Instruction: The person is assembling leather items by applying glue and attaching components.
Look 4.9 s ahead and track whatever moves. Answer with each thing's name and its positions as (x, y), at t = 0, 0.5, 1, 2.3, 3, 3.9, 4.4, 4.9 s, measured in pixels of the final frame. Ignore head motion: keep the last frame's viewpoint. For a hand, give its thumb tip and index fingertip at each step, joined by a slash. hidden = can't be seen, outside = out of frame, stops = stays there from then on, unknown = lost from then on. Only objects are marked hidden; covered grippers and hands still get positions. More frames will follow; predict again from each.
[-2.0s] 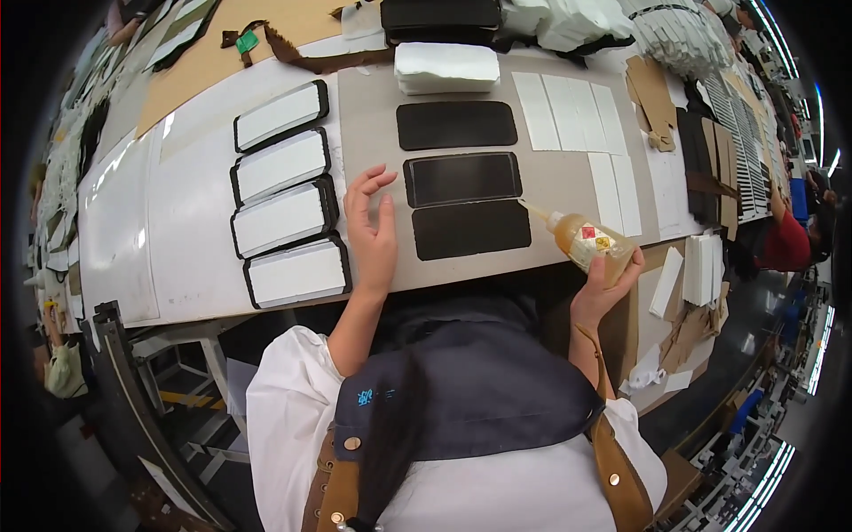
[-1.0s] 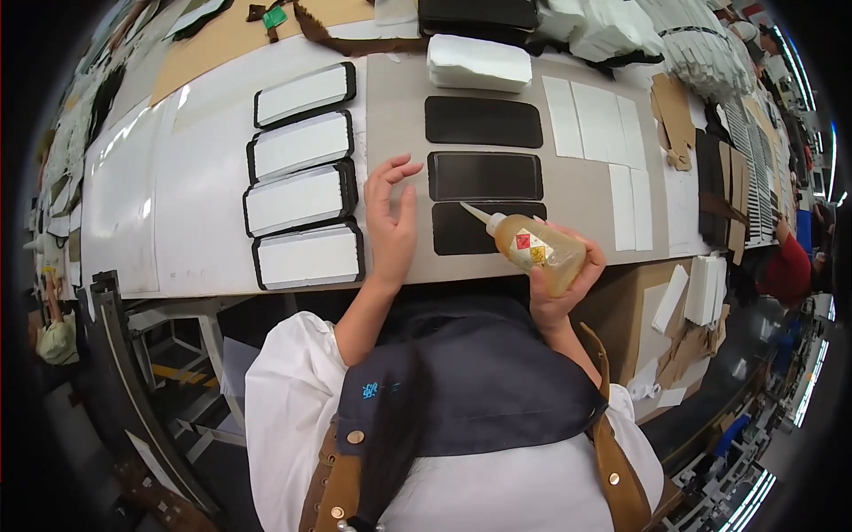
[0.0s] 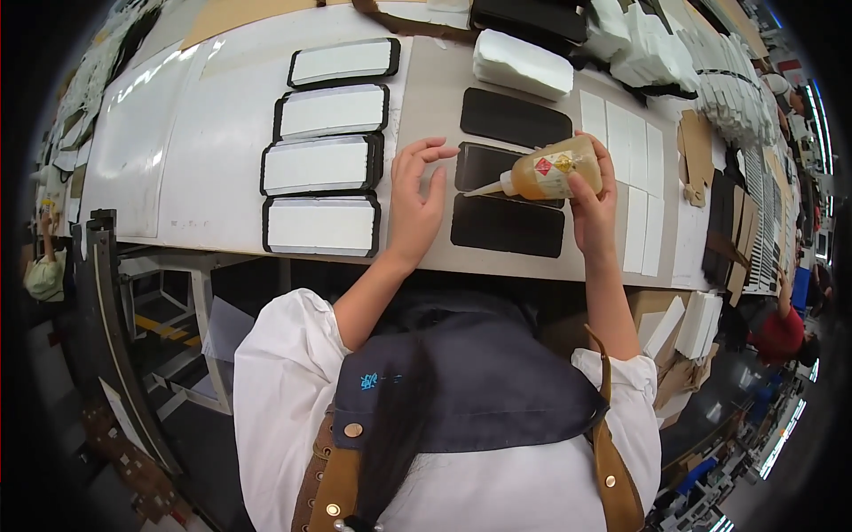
glue squeeze bottle: (552, 172) (549, 180) (597, 192) (631, 238) (608, 311) (555, 314) (578, 280) (685, 267)
right hand: (567, 176)/(581, 134) (562, 184)/(570, 141) (636, 194)/(603, 161) (656, 239)/(650, 213) (612, 318)/(634, 311) (539, 322)/(594, 309) (600, 300)/(610, 270) (698, 277)/(692, 277)

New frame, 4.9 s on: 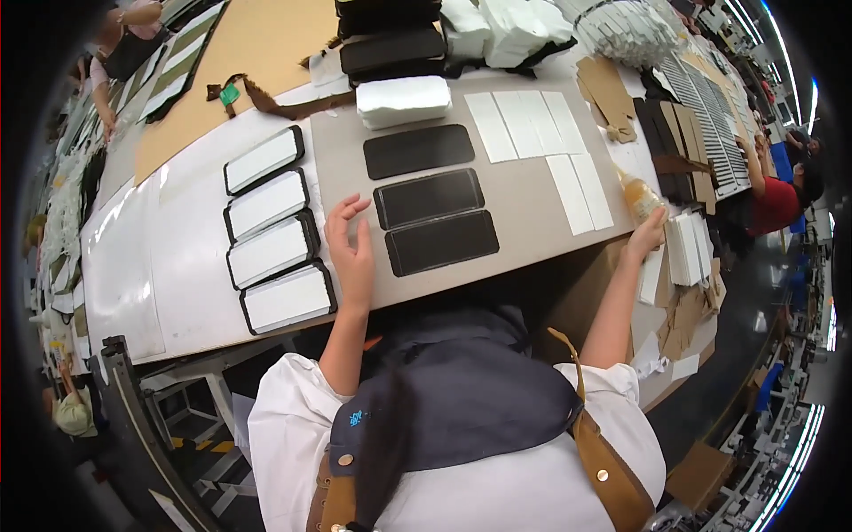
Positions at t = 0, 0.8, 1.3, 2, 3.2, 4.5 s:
thin translucent white sheet: hidden (398, 93) (395, 86) (406, 186) (445, 241) (441, 242)
left hand: (362, 222)/(365, 206) (365, 224)/(367, 208) (367, 223)/(368, 208) (388, 195)/(408, 182) (410, 262)/(389, 269) (406, 260)/(388, 258)
right hand: (659, 204)/(657, 207) (374, 112)/(378, 103) (408, 69)/(404, 75) (419, 227)/(403, 201) (472, 246)/(492, 233) (475, 238)/(493, 231)

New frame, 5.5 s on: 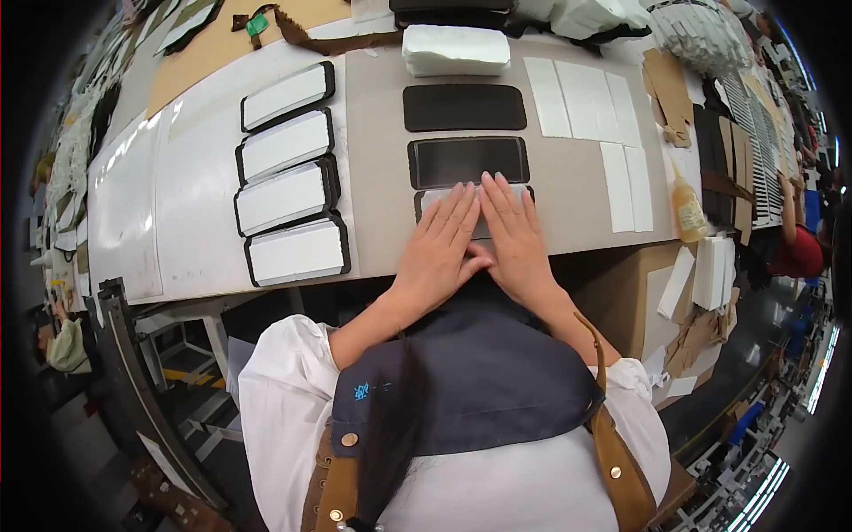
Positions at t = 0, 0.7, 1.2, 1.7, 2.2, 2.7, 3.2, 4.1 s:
thin translucent white sheet: hidden hidden (452, 39) outside (459, 143) (474, 154) (468, 159) (471, 162)
left hand: (483, 255)/(475, 198) (440, 212)/(399, 160) (426, 210)/(411, 180) (423, 207)/(417, 176) (440, 151)/(463, 146) (434, 154)/(440, 159) (435, 171)/(408, 172) (438, 173)/(414, 173)
right hand: (480, 238)/(492, 188) (483, 103)/(485, 71) (432, 51)/(438, 48) (579, 8)/(567, 5) (489, 177)/(500, 133) (515, 158)/(516, 160) (501, 165)/(521, 163) (505, 165)/(524, 166)

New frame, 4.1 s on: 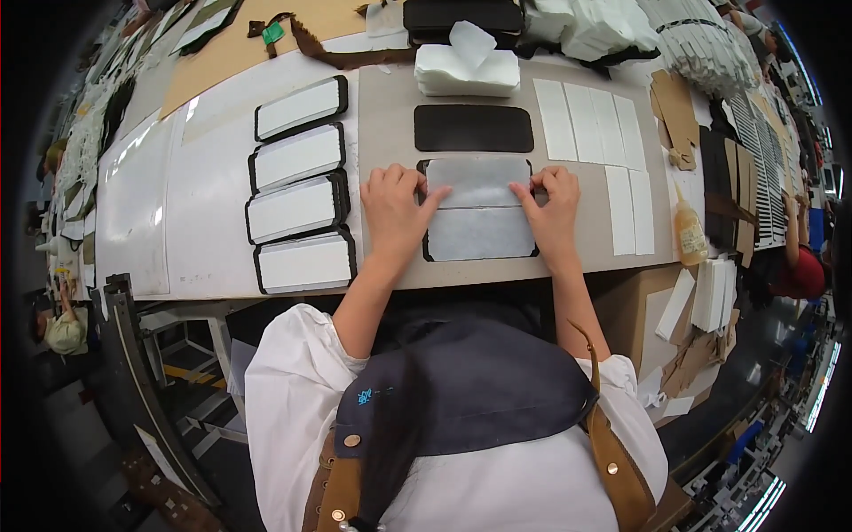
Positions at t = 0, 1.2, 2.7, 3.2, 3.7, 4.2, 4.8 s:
white rectangular card strip: (620, 210) (620, 210) (618, 234) (616, 240) (470, 249) (470, 230) (461, 236)
left hand: (446, 192)/(422, 191) (489, 231)/(489, 183) (463, 232)/(453, 187) (490, 240)/(476, 183) (459, 247)/(458, 228) (440, 243)/(431, 223) (422, 245)/(420, 226)
right hand: (511, 187)/(530, 188) (517, 181)/(531, 184) (588, 274)/(608, 254) (623, 254)/(629, 251) (494, 261)/(507, 209) (502, 247)/(505, 204) (494, 250)/(493, 211)

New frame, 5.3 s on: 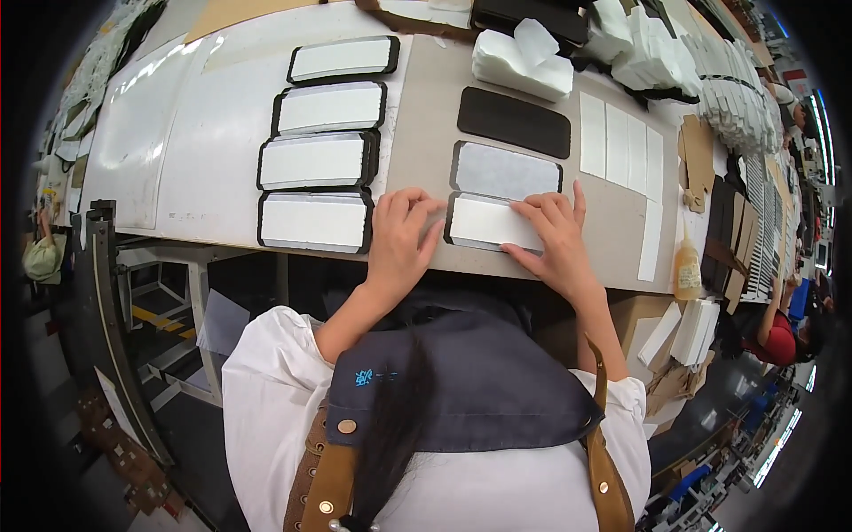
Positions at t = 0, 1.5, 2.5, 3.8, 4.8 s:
white rectangular card strip: (650, 239) (650, 239) (650, 239) (646, 240) (516, 224)
left hand: (436, 226)/(440, 205) (442, 230)/(447, 208) (473, 254)/(485, 211) (500, 290)/(521, 230) (484, 225)/(480, 196)
right hand: (510, 246)/(518, 206) (549, 228)/(551, 216) (498, 260)/(519, 219) (607, 281)/(645, 260) (563, 238)/(574, 214)

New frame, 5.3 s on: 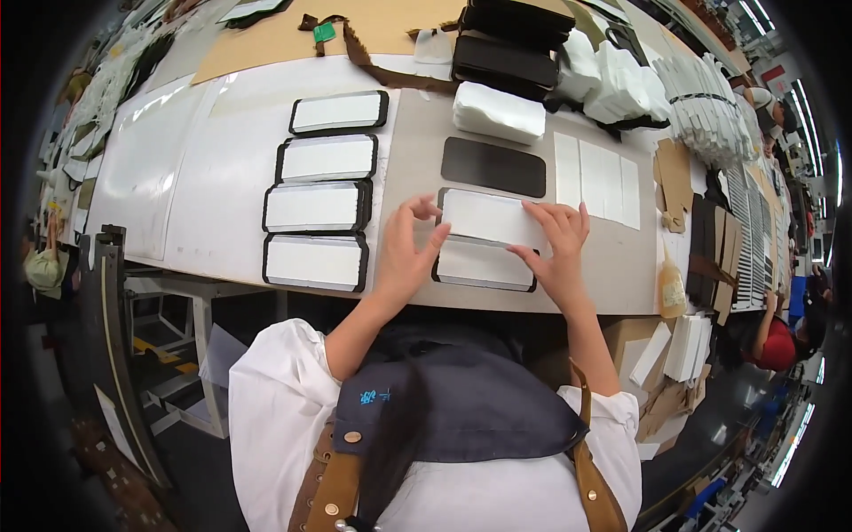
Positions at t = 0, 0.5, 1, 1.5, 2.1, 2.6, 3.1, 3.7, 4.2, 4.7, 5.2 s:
left hand: (448, 229)/(439, 210) (433, 228)/(434, 207) stops

